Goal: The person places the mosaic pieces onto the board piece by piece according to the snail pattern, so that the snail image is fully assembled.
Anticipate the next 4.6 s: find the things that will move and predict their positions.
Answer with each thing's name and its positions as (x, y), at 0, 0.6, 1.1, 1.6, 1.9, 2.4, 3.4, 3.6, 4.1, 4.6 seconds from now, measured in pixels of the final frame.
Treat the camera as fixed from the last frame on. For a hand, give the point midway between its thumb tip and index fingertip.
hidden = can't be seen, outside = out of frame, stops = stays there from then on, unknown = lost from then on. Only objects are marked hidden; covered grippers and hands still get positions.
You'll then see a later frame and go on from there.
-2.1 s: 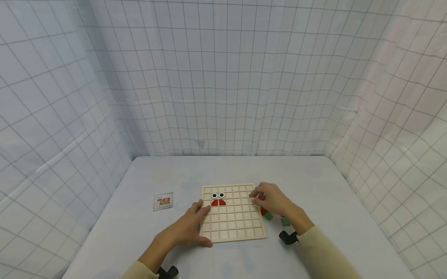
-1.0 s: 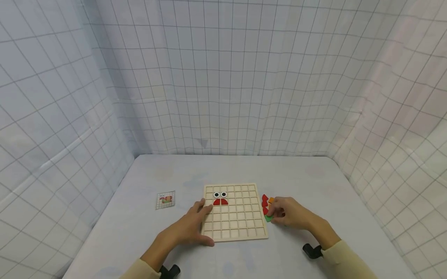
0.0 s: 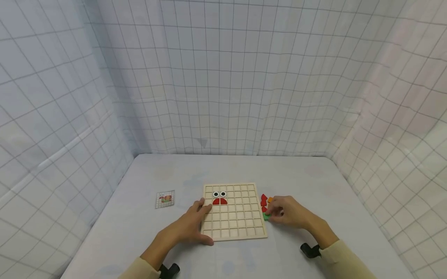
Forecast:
green square mosaic tile: (267, 218) (257, 213) (245, 210) (234, 208) (229, 209) (226, 209) stops
right hand: (261, 219) (252, 214) (240, 211) (229, 209) (223, 210) (218, 210) (217, 210) (218, 209) (227, 205) (243, 199)

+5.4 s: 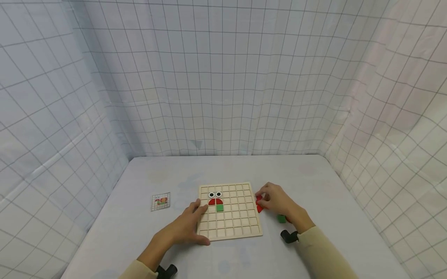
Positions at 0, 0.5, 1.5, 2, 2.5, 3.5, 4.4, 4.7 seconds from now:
red quarter-circle mosaic tile: (258, 202) (259, 201) (259, 201) (258, 200) (254, 199) (243, 205) (228, 213) (225, 215)
right hand: (250, 199) (251, 201) (251, 202) (251, 201) (247, 201) (236, 207) (220, 215) (218, 217)

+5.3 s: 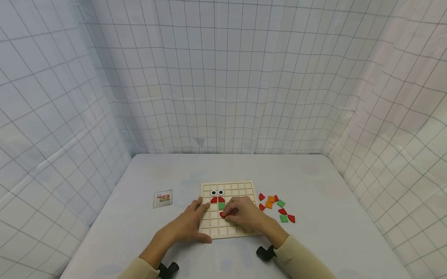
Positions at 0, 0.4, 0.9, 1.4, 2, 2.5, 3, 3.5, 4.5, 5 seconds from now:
right hand: (216, 217) (216, 217) (215, 216) (215, 216) (217, 215) (227, 213) (243, 211) (260, 213) (276, 219) (275, 220)

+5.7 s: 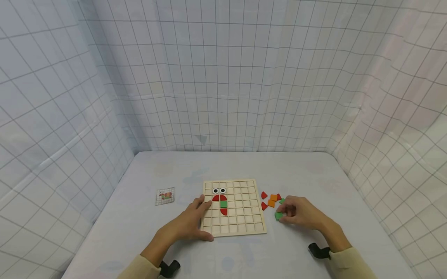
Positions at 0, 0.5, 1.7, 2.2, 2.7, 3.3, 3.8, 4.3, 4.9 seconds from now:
green square mosaic tile: (279, 215) (270, 215) (243, 212) (236, 212) (234, 212) stops
right hand: (272, 216) (263, 216) (238, 213) (229, 214) (226, 214) (224, 214) (224, 215) (231, 213) (250, 206)

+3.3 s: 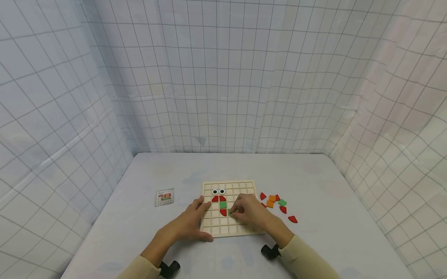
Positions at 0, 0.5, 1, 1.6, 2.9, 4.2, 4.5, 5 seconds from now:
right hand: (223, 215) (223, 215) (230, 213) (250, 206) (274, 203) stops

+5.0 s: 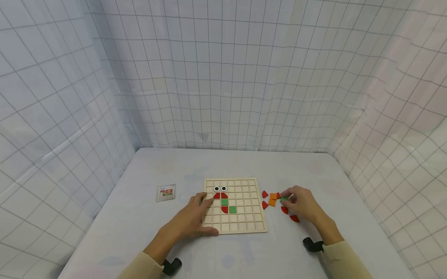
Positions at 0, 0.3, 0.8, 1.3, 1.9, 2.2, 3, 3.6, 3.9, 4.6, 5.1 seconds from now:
green square mosaic tile: (284, 199) (283, 199) (275, 201) (261, 205) (247, 209) (243, 209) stops
right hand: (274, 201) (273, 200) (265, 201) (253, 206) (239, 212) (235, 213) (231, 211) (238, 208) (249, 204) (257, 195) (255, 195)

